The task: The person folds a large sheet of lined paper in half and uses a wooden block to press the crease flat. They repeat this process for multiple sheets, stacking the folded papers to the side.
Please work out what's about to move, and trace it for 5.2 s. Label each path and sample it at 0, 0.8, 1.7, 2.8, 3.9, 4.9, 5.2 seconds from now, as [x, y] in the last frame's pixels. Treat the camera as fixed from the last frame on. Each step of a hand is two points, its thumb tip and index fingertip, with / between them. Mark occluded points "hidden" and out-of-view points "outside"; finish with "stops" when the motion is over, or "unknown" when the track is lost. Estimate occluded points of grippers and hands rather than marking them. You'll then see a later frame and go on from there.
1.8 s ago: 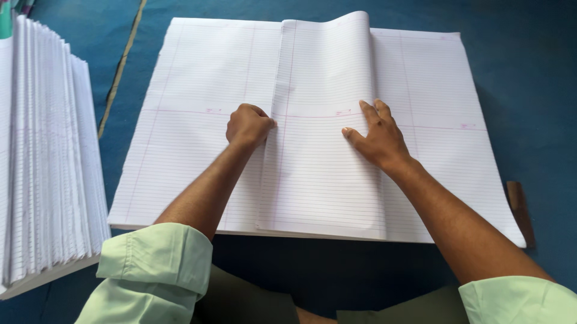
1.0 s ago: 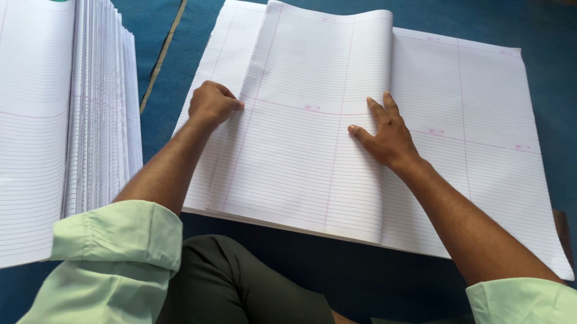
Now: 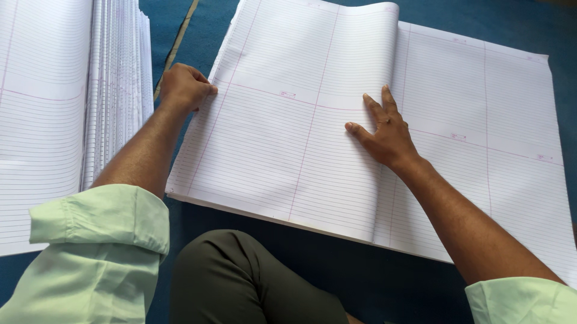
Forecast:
large lined paper sheet: [299, 104] [296, 105] [297, 105] [288, 106] [277, 102] stops
left hand: [217, 88]/[209, 89] [214, 89]/[209, 91] [239, 86]/[240, 91] [343, 132]/[339, 117] [317, 125]/[337, 96] [314, 130]/[330, 99] [315, 131]/[331, 99]
right hand: [346, 126]/[367, 99] [370, 113]/[387, 93] [357, 121]/[383, 97] [343, 125]/[366, 100] [484, 144]/[478, 146] [534, 220]/[545, 233] [532, 232]/[556, 236]

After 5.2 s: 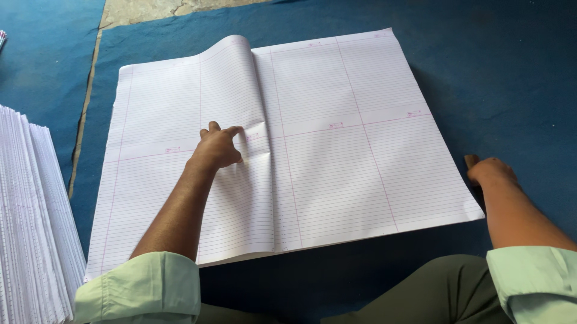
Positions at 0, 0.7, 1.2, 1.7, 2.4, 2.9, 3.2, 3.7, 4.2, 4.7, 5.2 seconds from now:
large lined paper sheet: [189, 152] [192, 152] [196, 151] [198, 150] [199, 151] [200, 151] [201, 153] [207, 155] [213, 158] [216, 160] [218, 162]
brown wooden block: [476, 178] [475, 139] [409, 102] [301, 139] [284, 147] [280, 123] [277, 109] [274, 89] [273, 70] [275, 55] [274, 52]
left hand: [237, 163]/[242, 129] [238, 163]/[243, 129] [241, 161]/[245, 128] [248, 163]/[250, 128] [256, 170]/[249, 130] [257, 172]/[248, 128] [258, 172]/[248, 126] [260, 175]/[249, 130] [263, 177]/[251, 131] [263, 180]/[251, 135] [263, 181]/[253, 139]
right hand: [467, 171]/[489, 166] [470, 142]/[474, 141] [406, 106]/[412, 101] [304, 140]/[299, 135] [293, 154]/[277, 139] [288, 127]/[274, 111] [282, 114]/[272, 98] [279, 95]/[273, 78] [276, 74]/[273, 58] [278, 61]/[280, 44] [277, 58]/[281, 41]

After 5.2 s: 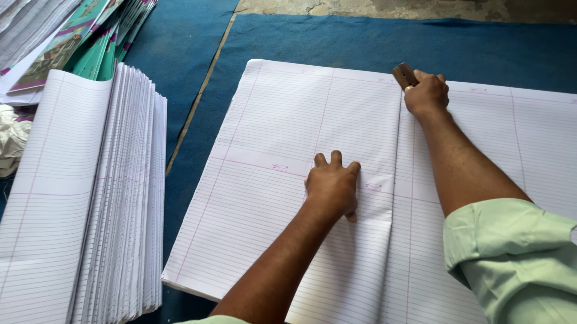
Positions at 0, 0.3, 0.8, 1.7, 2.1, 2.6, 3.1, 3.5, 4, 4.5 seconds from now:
large lined paper sheet: [302, 176] [297, 172] [296, 166] [293, 158] stops
brown wooden block: [408, 80] [405, 94] [392, 123] [377, 185] [374, 207] [373, 251] [376, 286] [376, 282] [484, 213] [491, 209]
left hand: [352, 224]/[354, 170] [351, 220]/[354, 161] [348, 214]/[342, 160] [342, 206]/[334, 152] [338, 212]/[334, 153] [340, 210]/[330, 158] [340, 208]/[326, 171] stops
right hand: [408, 86]/[418, 68] [401, 99]/[408, 79] [391, 131]/[393, 109] [383, 194]/[372, 171] [380, 217]/[369, 195] [380, 258]/[361, 238] [389, 292]/[364, 277] [391, 290]/[369, 272] [482, 209]/[487, 190] [464, 205]/[484, 183]

